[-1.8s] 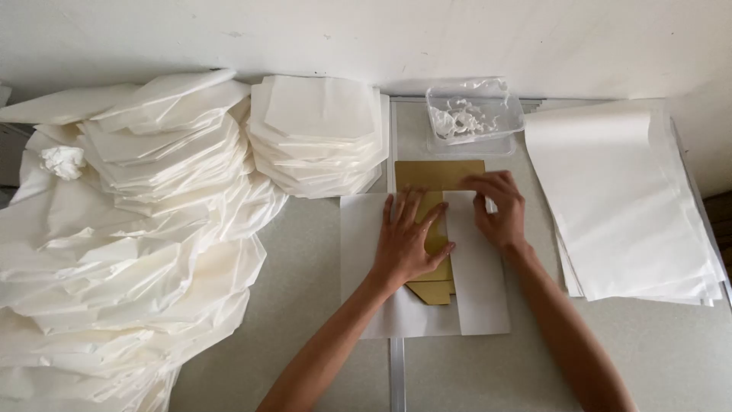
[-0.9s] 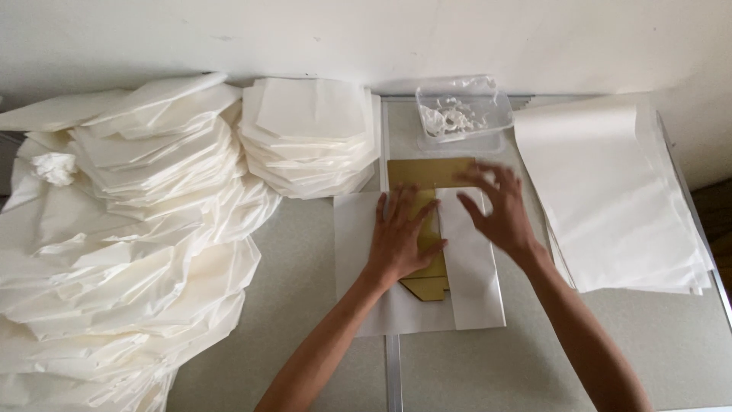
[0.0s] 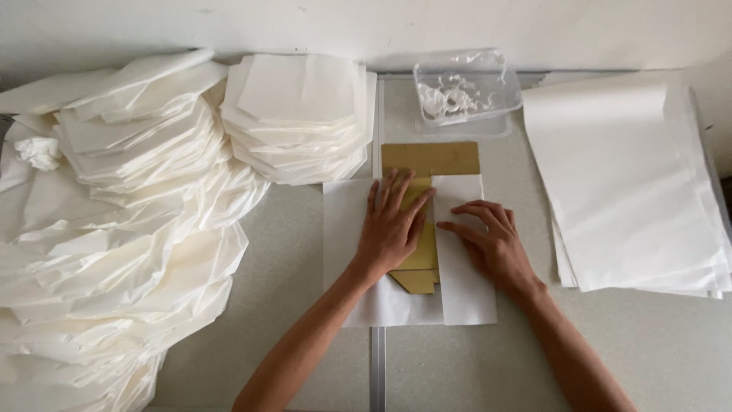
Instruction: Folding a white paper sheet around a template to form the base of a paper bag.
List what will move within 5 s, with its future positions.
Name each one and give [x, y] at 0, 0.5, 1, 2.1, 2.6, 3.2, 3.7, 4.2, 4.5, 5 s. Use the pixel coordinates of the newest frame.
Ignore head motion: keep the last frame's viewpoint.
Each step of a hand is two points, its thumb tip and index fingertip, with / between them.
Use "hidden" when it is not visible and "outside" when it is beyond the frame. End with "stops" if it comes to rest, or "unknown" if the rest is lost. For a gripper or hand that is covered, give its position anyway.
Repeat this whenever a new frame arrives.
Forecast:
right hand: [461, 231]/[443, 225] [463, 232]/[437, 221] [462, 237]/[438, 227] [470, 254]/[439, 240] [473, 242]/[444, 250] [467, 253]/[443, 264] [460, 260]/[454, 270] [467, 248]/[446, 255] [461, 275]/[447, 290] [460, 265]/[446, 277]

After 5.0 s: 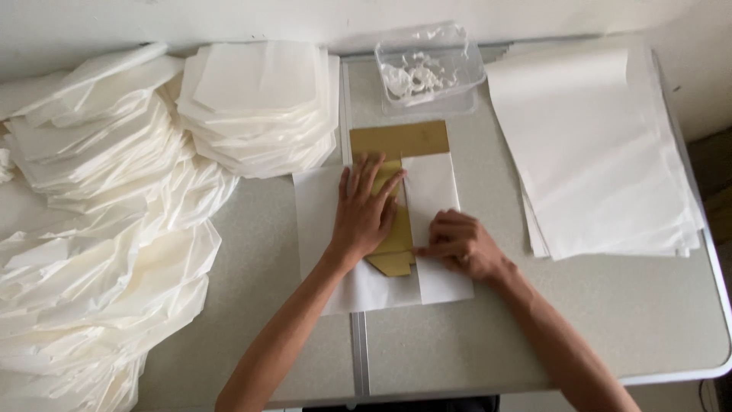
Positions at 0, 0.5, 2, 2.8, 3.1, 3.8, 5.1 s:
right hand: [431, 243]/[420, 256] [449, 205]/[430, 205] [408, 96]/[401, 86] [407, 104]/[401, 83] [402, 112]/[399, 79] [445, 255]/[421, 255] [461, 264]/[430, 256]

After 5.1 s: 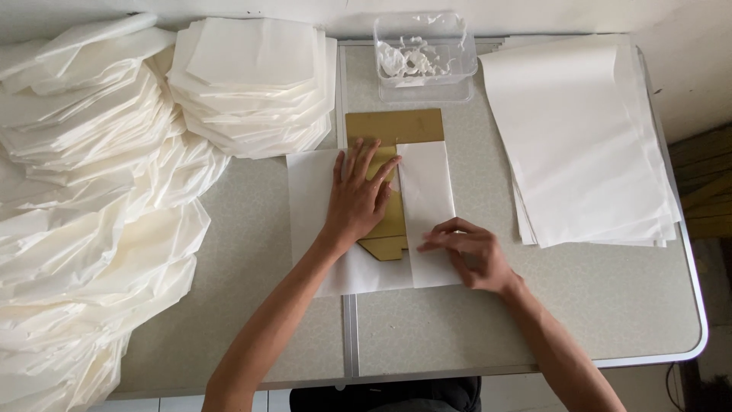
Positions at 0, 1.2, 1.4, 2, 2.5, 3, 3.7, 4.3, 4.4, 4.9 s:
white paper sheet: [373, 219] [373, 218] [374, 217] [374, 217] [374, 218] [375, 218] [375, 217] [383, 219] [388, 219] [390, 217]
left hand: [388, 185]/[401, 160] [400, 192]/[414, 184] [396, 193]/[413, 184] [395, 193]/[414, 183] [394, 194]/[414, 183] [395, 196]/[414, 185] [385, 184]/[386, 181] [344, 189]/[325, 171] [355, 185]/[341, 172] [282, 188]/[271, 152]
right hand: [452, 249]/[422, 240] [440, 251]/[412, 259] [438, 250]/[410, 264] [440, 250]/[412, 262] [442, 253]/[411, 264] [431, 277]/[409, 291] [403, 216]/[412, 165] [405, 216]/[422, 159] stops

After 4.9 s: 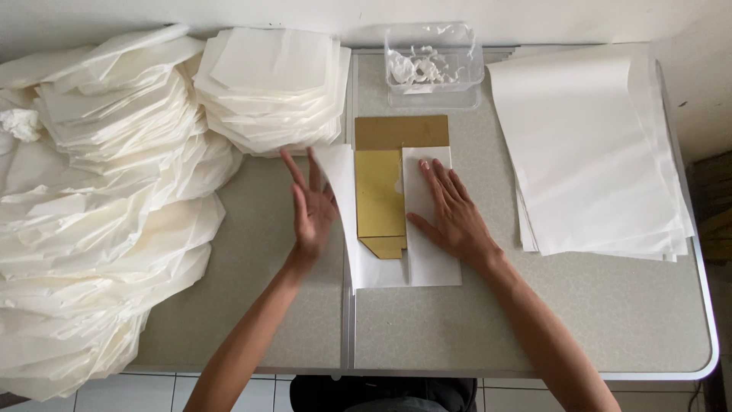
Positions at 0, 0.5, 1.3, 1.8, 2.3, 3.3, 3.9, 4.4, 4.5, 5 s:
white paper sheet: [391, 217] [383, 219] [407, 217] [407, 215] [410, 217] [405, 216] stops
left hand: [291, 185]/[283, 152] [340, 197]/[354, 168] [371, 214]/[361, 173] [415, 200]/[409, 158] [411, 154]/[406, 141] [404, 143]/[398, 139] [400, 148]/[396, 142] [388, 149]/[396, 138] stops
right hand: [406, 216]/[424, 162] [408, 217]/[424, 164] [422, 207]/[426, 164] [420, 205]/[428, 161] [415, 210]/[440, 158] [395, 228]/[434, 139] [401, 280]/[439, 190] [363, 228]/[384, 141] [352, 222]/[376, 138] [347, 250]/[385, 169]

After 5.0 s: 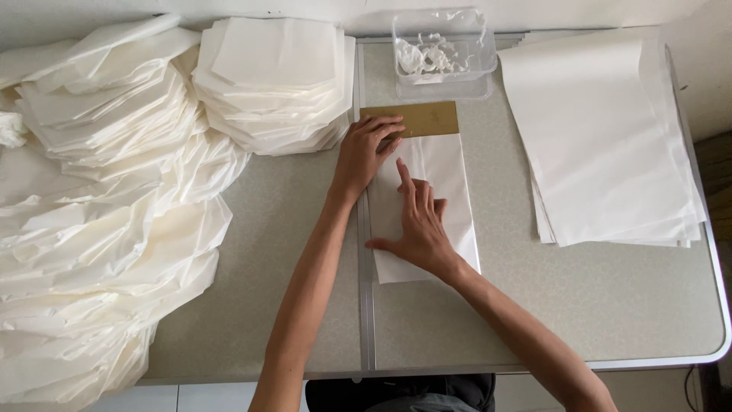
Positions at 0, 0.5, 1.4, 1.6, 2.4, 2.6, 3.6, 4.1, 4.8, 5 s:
left hand: [402, 139]/[406, 128] [403, 139]/[406, 128] [396, 127]/[392, 94] [375, 142]/[360, 138] [396, 168]/[383, 164] [397, 170]/[383, 167] [391, 160]/[370, 143] [391, 170]/[392, 141] [408, 174]/[407, 148] [405, 174]/[406, 147]
right hand: [363, 248]/[400, 163] [375, 300]/[396, 198] [470, 283]/[498, 173] [447, 194]/[495, 133] [466, 190]/[513, 137] [458, 194]/[516, 135] [470, 193]/[486, 148] [460, 194]/[491, 140] [399, 222]/[409, 171] [359, 219]/[360, 169]

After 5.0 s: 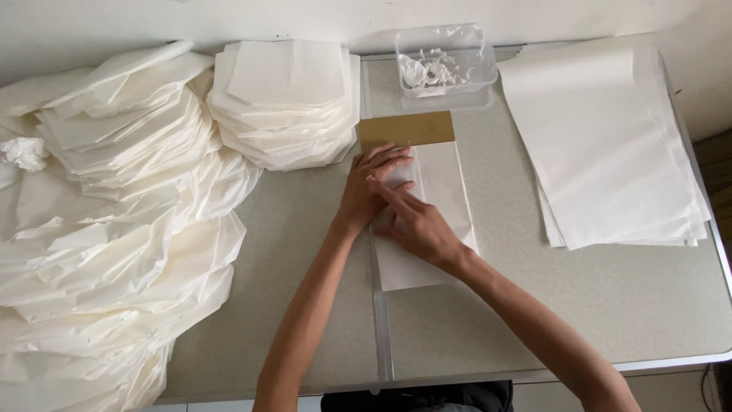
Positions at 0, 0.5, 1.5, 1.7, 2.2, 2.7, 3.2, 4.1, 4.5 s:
left hand: [415, 185]/[415, 158] [414, 186]/[414, 160] [413, 188]/[411, 154] [414, 183]/[412, 154] [455, 213]/[466, 199] [452, 212]/[466, 197] [414, 244]/[423, 238] [431, 288]/[413, 242] [427, 279]/[414, 243]
right hand: [372, 230]/[373, 181] [375, 239]/[377, 179] [371, 269]/[387, 190] [376, 299]/[394, 209] [458, 223]/[484, 165] [474, 280]/[494, 213] [469, 256]/[474, 205] [443, 295]/[439, 219] [459, 275]/[434, 214]

